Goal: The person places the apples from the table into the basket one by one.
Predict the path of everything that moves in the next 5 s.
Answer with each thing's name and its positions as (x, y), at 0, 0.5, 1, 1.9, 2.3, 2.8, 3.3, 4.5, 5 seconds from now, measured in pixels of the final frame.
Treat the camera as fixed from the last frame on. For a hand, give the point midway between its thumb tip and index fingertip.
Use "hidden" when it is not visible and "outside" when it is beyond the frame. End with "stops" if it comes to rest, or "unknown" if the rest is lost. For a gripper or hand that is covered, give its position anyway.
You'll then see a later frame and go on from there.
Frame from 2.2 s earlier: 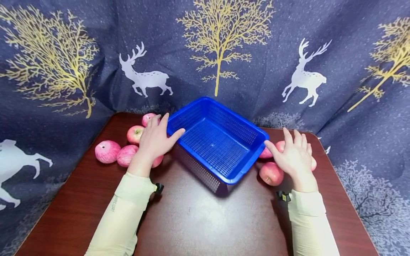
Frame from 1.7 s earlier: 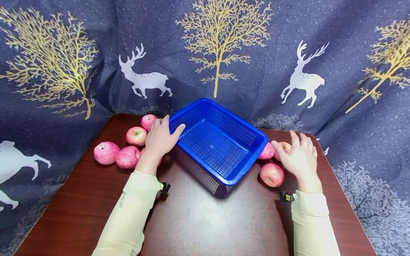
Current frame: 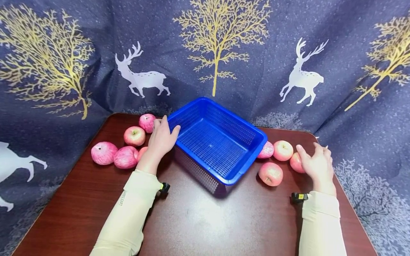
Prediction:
red-yellow apple: (299, 163) (299, 163) (298, 162) (299, 160) (305, 157) (304, 147) (288, 138) (239, 120) (221, 114)
right hand: (309, 145) (299, 147) (294, 154) (296, 158) (303, 153) (307, 140) (293, 130) (238, 117) (221, 113)

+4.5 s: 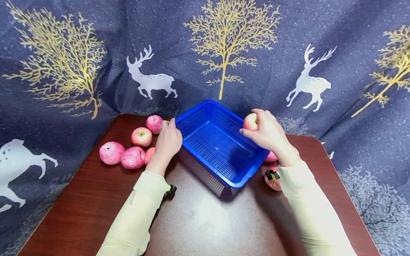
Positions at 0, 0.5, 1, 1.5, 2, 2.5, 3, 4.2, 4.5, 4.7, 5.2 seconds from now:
red-yellow apple: (253, 123) (235, 117) (225, 115) (218, 114) (213, 117) (210, 121) (210, 122) stops
right hand: (246, 120) (229, 116) (219, 114) (212, 113) (207, 117) (206, 121) stops

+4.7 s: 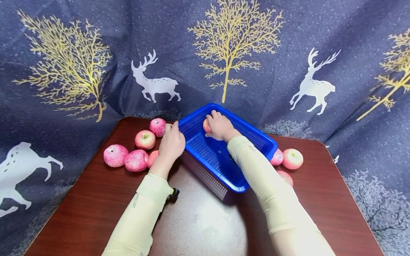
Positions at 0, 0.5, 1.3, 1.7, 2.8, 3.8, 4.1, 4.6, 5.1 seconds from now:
right hand: (205, 126) (206, 125) (205, 124) (204, 120) (218, 118) (249, 125) (259, 131) (275, 145) (277, 158)

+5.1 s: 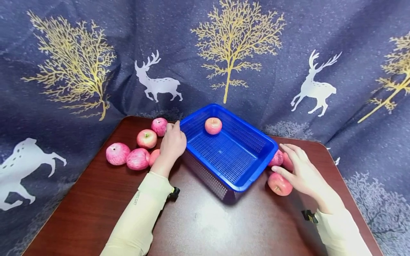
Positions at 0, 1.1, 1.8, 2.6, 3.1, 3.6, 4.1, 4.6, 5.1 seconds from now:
red-yellow apple: (280, 183) (280, 183) (278, 183) (277, 183) (277, 183) (280, 183) (278, 180) (274, 166) (261, 146)
right hand: (277, 158) (270, 175) (269, 184) (270, 187) (269, 188) (273, 187) (272, 186) (269, 166) (257, 143)

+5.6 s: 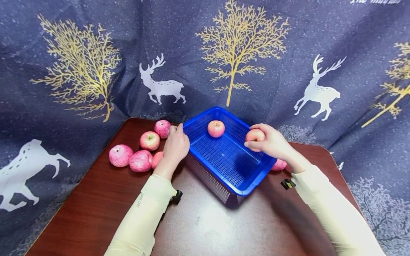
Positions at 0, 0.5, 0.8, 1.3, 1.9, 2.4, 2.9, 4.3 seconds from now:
red-yellow apple: (256, 139) (246, 134) (241, 134) (235, 136) (231, 136) (228, 141) stops
right hand: (248, 136) (239, 132) (235, 132) (229, 135) (226, 136) (223, 139) (224, 137) (231, 131)

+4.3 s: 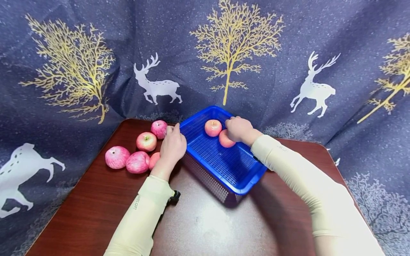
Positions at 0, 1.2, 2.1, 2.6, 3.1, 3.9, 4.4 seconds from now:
right hand: (228, 130) (251, 116) (274, 129) (289, 137) (294, 143) (289, 154) (285, 157)

